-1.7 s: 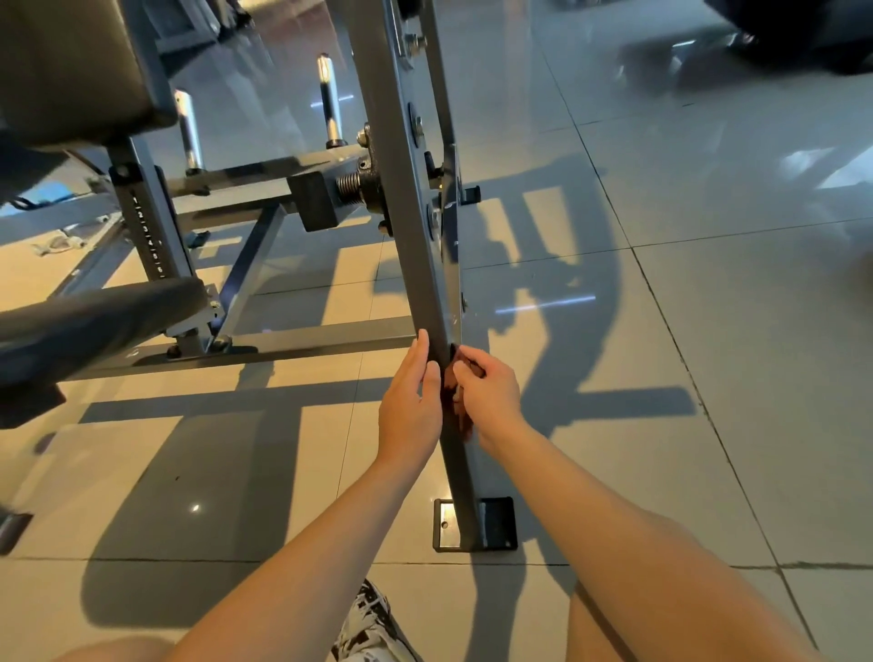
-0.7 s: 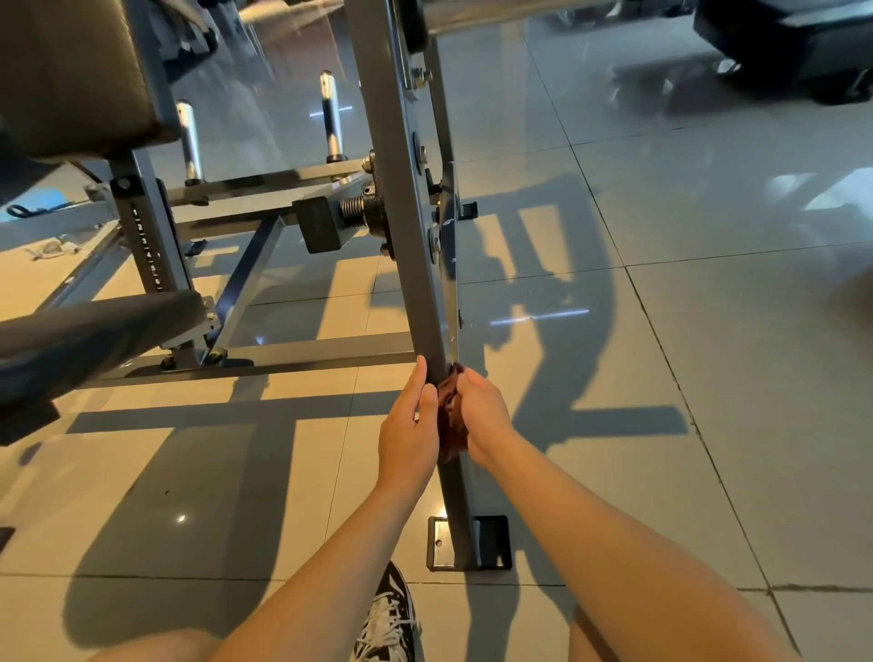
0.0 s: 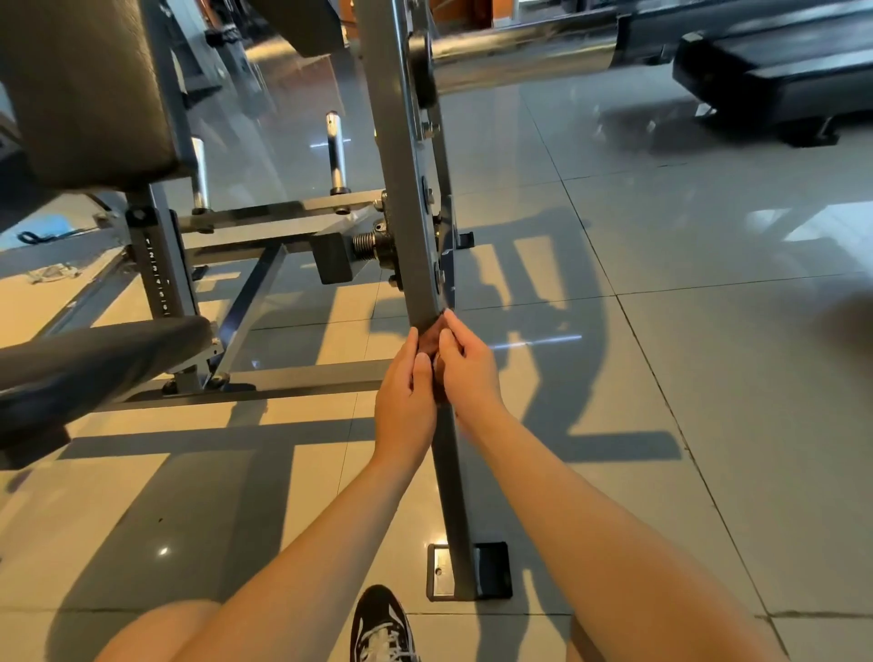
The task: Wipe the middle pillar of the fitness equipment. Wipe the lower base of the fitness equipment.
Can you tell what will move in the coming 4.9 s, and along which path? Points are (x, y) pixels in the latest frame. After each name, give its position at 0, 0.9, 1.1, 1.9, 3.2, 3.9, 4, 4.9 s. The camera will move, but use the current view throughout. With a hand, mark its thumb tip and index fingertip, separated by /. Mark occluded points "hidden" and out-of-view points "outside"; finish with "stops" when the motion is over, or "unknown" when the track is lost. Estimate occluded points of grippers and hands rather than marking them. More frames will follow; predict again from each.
reddish-brown cleaning cloth: (432, 349) (454, 53) outside outside outside outside outside outside
left hand: (422, 354)/(419, 329) outside/(461, 29) outside outside outside outside outside outside
right hand: (449, 332)/(444, 311) (510, 8)/outside outside outside outside outside outside outside

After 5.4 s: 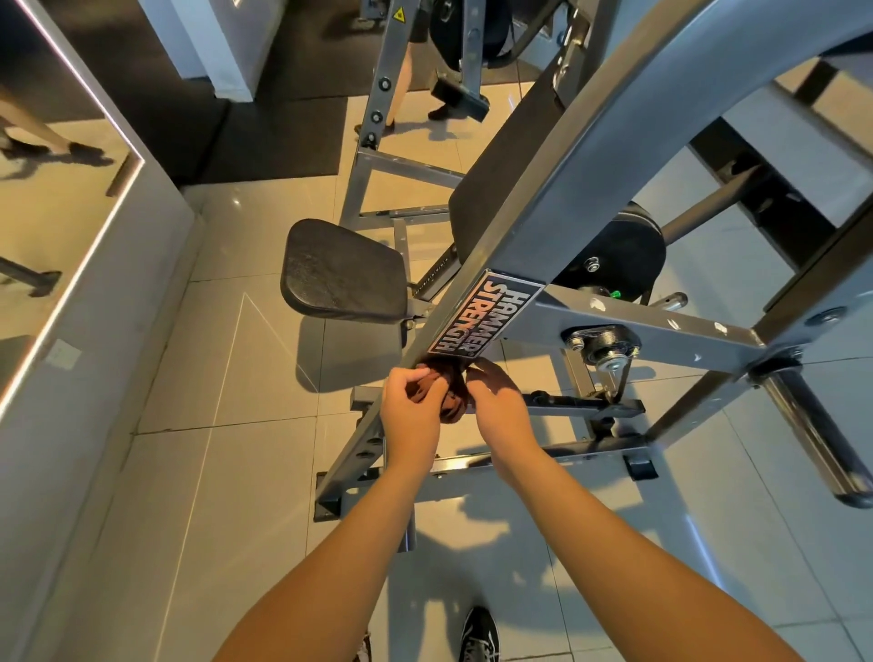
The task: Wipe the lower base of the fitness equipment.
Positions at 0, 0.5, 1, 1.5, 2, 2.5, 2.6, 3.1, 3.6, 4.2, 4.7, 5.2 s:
reddish-brown cleaning cloth: (443, 390) (436, 397) (458, 384) (422, 399) (420, 397) (445, 377) (439, 378) (375, 444) (327, 533) (304, 510) (359, 440) (358, 445)
left hand: (441, 378)/(431, 371) (427, 381)/(419, 375) (393, 395)/(403, 369) (375, 409)/(391, 390) (378, 402)/(395, 385) (393, 390)/(406, 366) (393, 389)/(404, 366) (367, 430)/(381, 421) (313, 517)/(315, 497) (303, 515)/(303, 477) (363, 443)/(359, 422) (358, 440)/(357, 430)
right hand: (473, 379)/(463, 373) (457, 396)/(458, 390) (452, 380)/(460, 374) (422, 396)/(431, 392) (425, 394)/(425, 401) (446, 378)/(435, 400) (439, 381)/(427, 397) (379, 435)/(379, 425) (333, 525)/(331, 497) (313, 500)/(305, 488) (374, 455)/(368, 449) (375, 455)/(370, 448)

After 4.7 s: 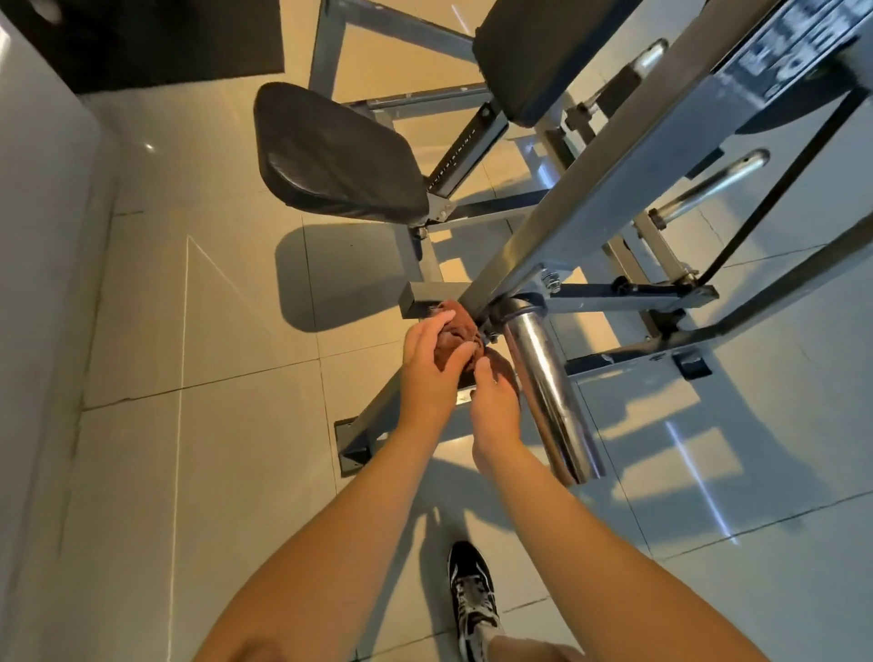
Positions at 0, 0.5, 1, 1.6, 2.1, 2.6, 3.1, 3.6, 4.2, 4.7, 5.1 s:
reddish-brown cleaning cloth: (457, 338) (446, 351) (451, 349) (422, 385) (405, 404) (427, 417) (411, 426) (416, 440) (507, 469) (566, 405) (584, 346)
left hand: (464, 342)/(453, 312) (447, 344)/(441, 331) (454, 342)/(453, 324) (417, 379)/(417, 359) (397, 401)/(398, 381) (375, 438)/(374, 415) (384, 442)/(382, 420) (405, 443)/(406, 421) (494, 444)/(498, 448) (557, 388)/(550, 385) (553, 346)/(554, 332)
right hand: (479, 359)/(468, 352) (474, 362)/(464, 353) (477, 362)/(466, 349) (452, 389)/(455, 367) (440, 406)/(438, 392) (436, 409)/(434, 397) (414, 415)/(410, 403) (425, 430)/(417, 423) (517, 451)/(510, 448) (577, 394)/(569, 389) (594, 328)/(586, 317)

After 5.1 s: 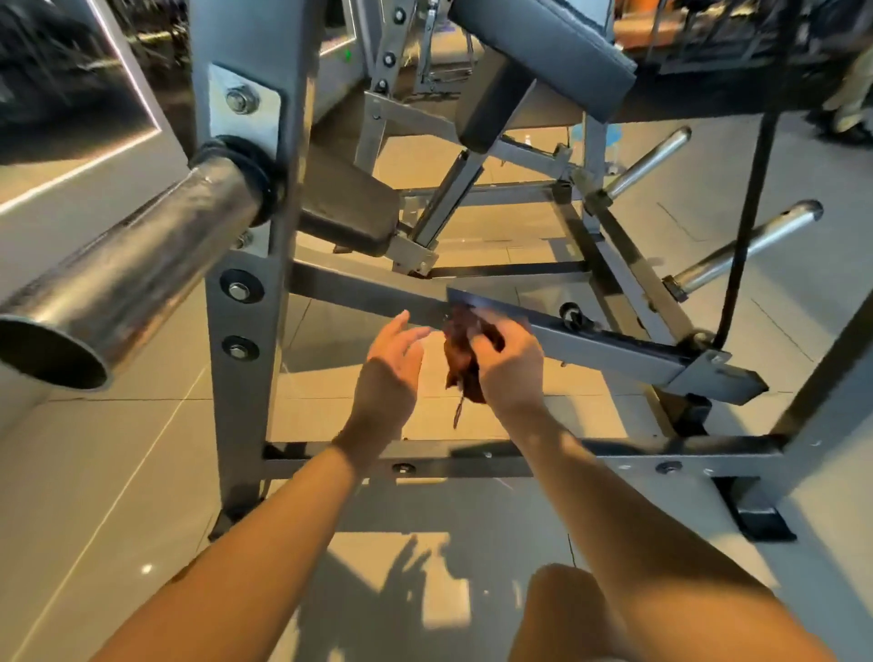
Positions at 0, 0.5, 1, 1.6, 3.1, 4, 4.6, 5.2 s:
reddish-brown cleaning cloth: (465, 355) (458, 329) (465, 335) (484, 332) (491, 349) (519, 357) (501, 355) (496, 364)
left hand: (413, 343)/(427, 331) (414, 325)/(417, 292) (423, 321)/(422, 292) (420, 329)/(419, 299) (429, 335)/(426, 300) (471, 339)/(473, 316) (482, 339)/(488, 321) (488, 337)/(491, 322)
right hand: (475, 326)/(472, 313) (458, 318)/(457, 299) (468, 314)/(465, 298) (481, 323)/(477, 311) (497, 342)/(496, 331) (536, 348)/(540, 337) (516, 339)/(514, 329) (500, 346)/(494, 339)

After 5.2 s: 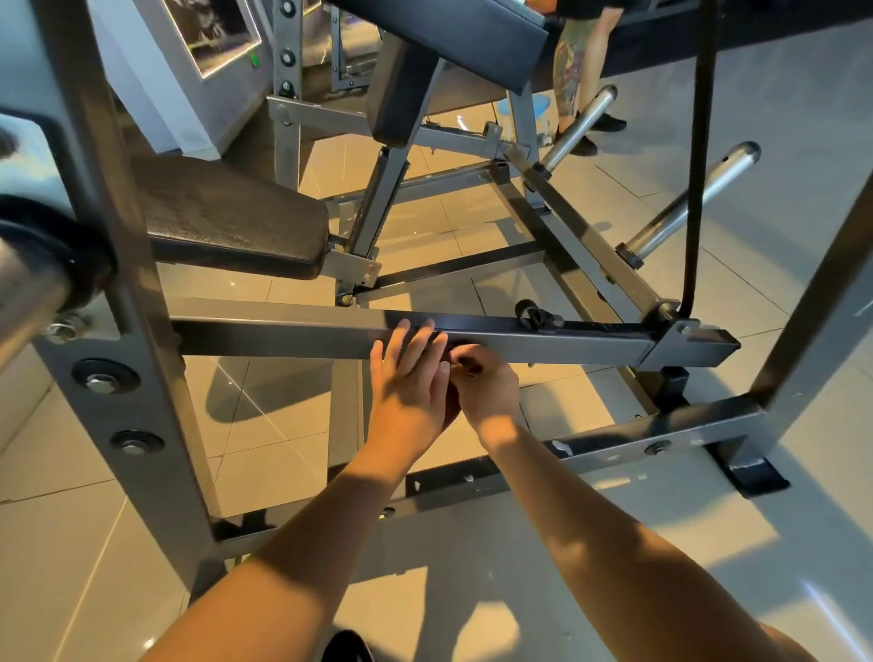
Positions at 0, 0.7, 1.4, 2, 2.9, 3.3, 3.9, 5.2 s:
reddish-brown cleaning cloth: (456, 385) (459, 394) (417, 377) (409, 467) (265, 618) (270, 609) (322, 516) (367, 504)
left hand: (439, 362)/(441, 340) (447, 396)/(440, 364) (406, 371)/(402, 355) (389, 457)/(393, 432) (234, 611)/(244, 581) (244, 607)/(263, 597) (269, 546)/(274, 515) (267, 546)/(272, 518)
right hand: (456, 364)/(448, 357) (474, 371)/(457, 364) (429, 350)/(418, 321) (417, 455)/(401, 448) (263, 599)/(242, 563) (285, 581)/(259, 570) (283, 540)/(274, 516) (349, 518)/(339, 497)

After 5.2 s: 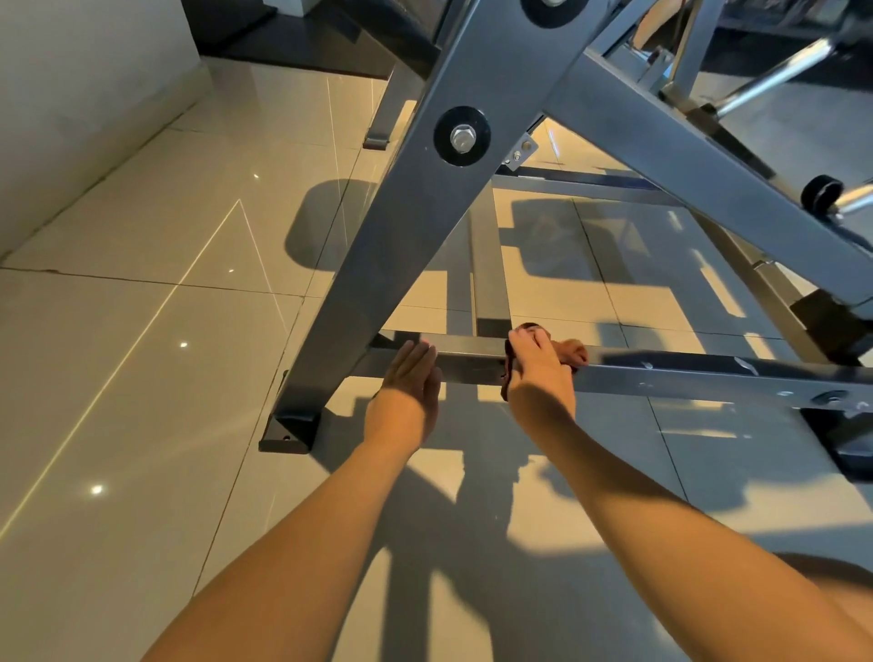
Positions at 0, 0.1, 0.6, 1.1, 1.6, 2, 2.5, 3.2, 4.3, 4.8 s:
reddish-brown cleaning cloth: (542, 356) (534, 365) (532, 364) (495, 406) (442, 385) (508, 389) (507, 389) (486, 385) (654, 353) (703, 360)
left hand: (427, 366)/(425, 344) (427, 366)/(424, 345) (441, 368)/(437, 343) (478, 393)/(475, 375) (436, 379)/(420, 366) (516, 379)/(509, 368) (520, 384)/(514, 372) (484, 380)/(474, 365) (591, 375)/(590, 352) (603, 378)/(592, 358)
right hand: (515, 366)/(509, 342) (490, 370)/(485, 336) (493, 362)/(478, 337) (512, 374)/(493, 362) (517, 368)/(510, 351) (546, 365)/(531, 348) (542, 372)/(531, 352) (540, 375)/(532, 349) (652, 379)/(639, 358) (683, 389)/(677, 364)

